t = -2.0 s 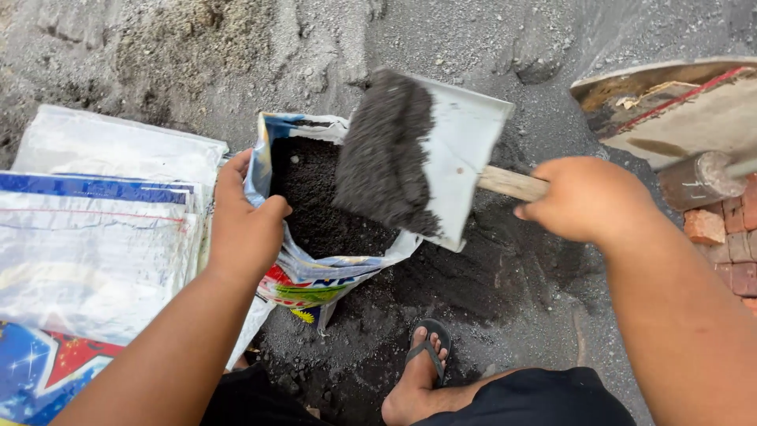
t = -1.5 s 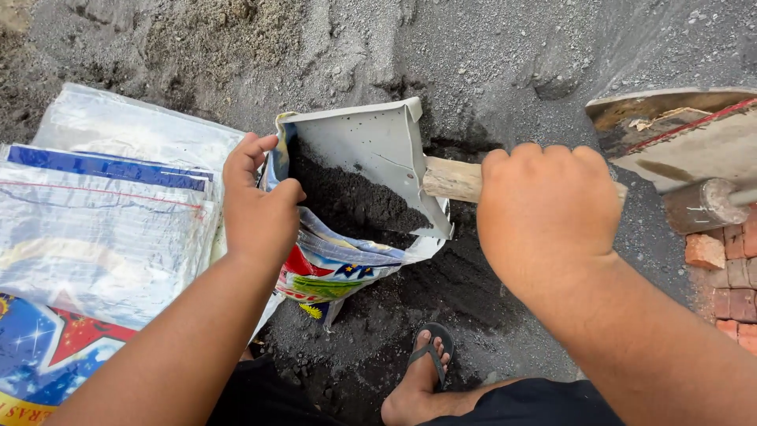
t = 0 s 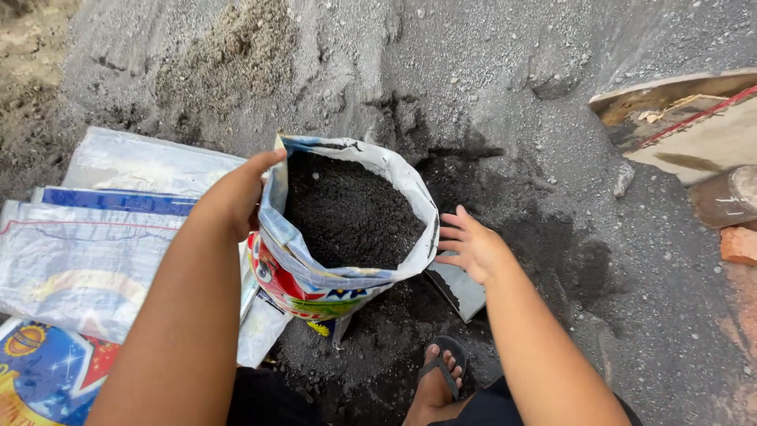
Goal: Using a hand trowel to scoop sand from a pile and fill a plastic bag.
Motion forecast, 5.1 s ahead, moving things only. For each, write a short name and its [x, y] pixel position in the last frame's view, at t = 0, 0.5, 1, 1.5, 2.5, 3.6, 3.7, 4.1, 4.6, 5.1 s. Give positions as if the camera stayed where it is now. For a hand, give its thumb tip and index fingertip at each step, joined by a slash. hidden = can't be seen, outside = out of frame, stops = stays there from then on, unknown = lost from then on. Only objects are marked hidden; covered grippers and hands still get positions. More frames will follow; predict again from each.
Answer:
metal hand scoop with wooden handle: [459, 288] [459, 288] [459, 288] [459, 288] [459, 288] [459, 288] [459, 288] [459, 288] [459, 288] [517, 238]
open printed plastic sack of sand: [343, 231] [355, 233] [293, 228] [292, 231] [301, 247] [291, 234] [292, 232] [288, 235] [251, 238] [249, 226]
left hand: [291, 152]/[290, 189] [291, 192]/[279, 171] [165, 182]/[146, 171] [186, 191]/[163, 196] [274, 336]/[264, 326] [194, 204]/[149, 206] [195, 220]/[164, 223] [162, 225]/[146, 228] [115, 243]/[66, 221] [325, 285]/[341, 232]
right hand: [455, 206]/[445, 219] [436, 204]/[440, 201] [380, 190]/[382, 164] [384, 172]/[387, 168] [400, 218]/[422, 227] [367, 191]/[391, 164] [374, 193]/[393, 162] [433, 187]/[427, 170] [511, 331]/[511, 310] [513, 343]/[513, 333]

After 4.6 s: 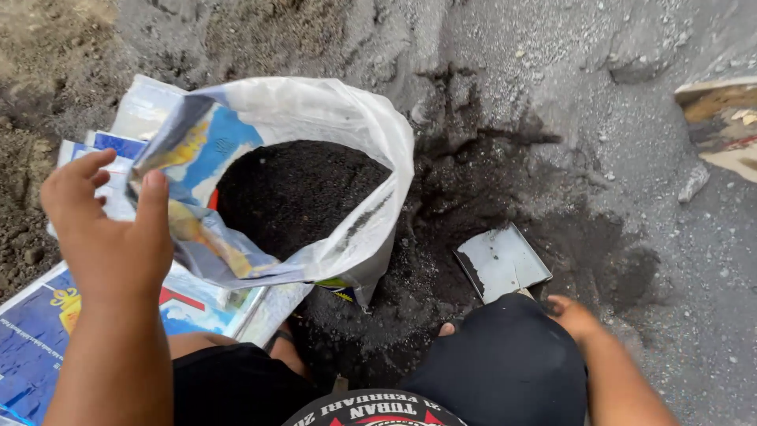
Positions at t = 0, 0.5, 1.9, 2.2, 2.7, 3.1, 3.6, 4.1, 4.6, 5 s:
metal hand scoop with wooden handle: [505, 267] [519, 270] [470, 213] [481, 208] [533, 179] [495, 134] [359, 157] [327, 112] [380, 83] [517, 129]
open printed plastic sack of sand: [284, 192] [281, 179] [287, 181] [287, 181] [287, 181] [295, 188] [288, 199] [293, 202] [290, 192] [277, 177]
left hand: [154, 181]/[110, 155] [352, 249]/[375, 196] [183, 162]/[161, 133] [233, 169]/[215, 124] [225, 165]/[193, 129] [194, 184]/[169, 114] [237, 201]/[208, 118] [223, 195]/[201, 112] [222, 174]/[193, 130] [343, 234]/[326, 186]
right hand: [546, 320]/[550, 299] [547, 333]/[548, 323] [483, 238]/[489, 254] [507, 251]/[513, 267] [574, 257]/[578, 253] [576, 226]/[578, 226] [445, 199]/[462, 166] [444, 148]/[462, 122] [524, 143]/[522, 92] [554, 235]/[551, 216]

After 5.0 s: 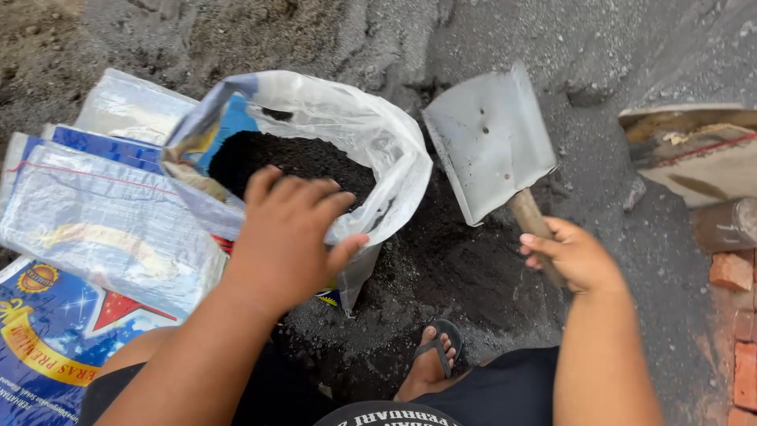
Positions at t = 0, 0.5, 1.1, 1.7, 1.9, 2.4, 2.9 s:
metal hand scoop with wooden handle: [494, 151] [475, 248] [444, 215] [465, 218] [491, 207] [492, 139] [379, 152]
open printed plastic sack of sand: [302, 183] [288, 178] [297, 166] [297, 166] [295, 170] [297, 180] [283, 186]
left hand: [364, 238]/[346, 194] [390, 227]/[400, 201] [407, 236]/[396, 200] [321, 195]/[300, 167] [329, 251]/[325, 209] [316, 236]/[316, 233] [332, 246]/[332, 243]
right hand: [529, 242]/[525, 227] [493, 296]/[502, 295] [451, 253]/[459, 269] [478, 263]/[487, 277] [508, 262]/[516, 274] [567, 217]/[580, 229] [482, 172]/[519, 162]

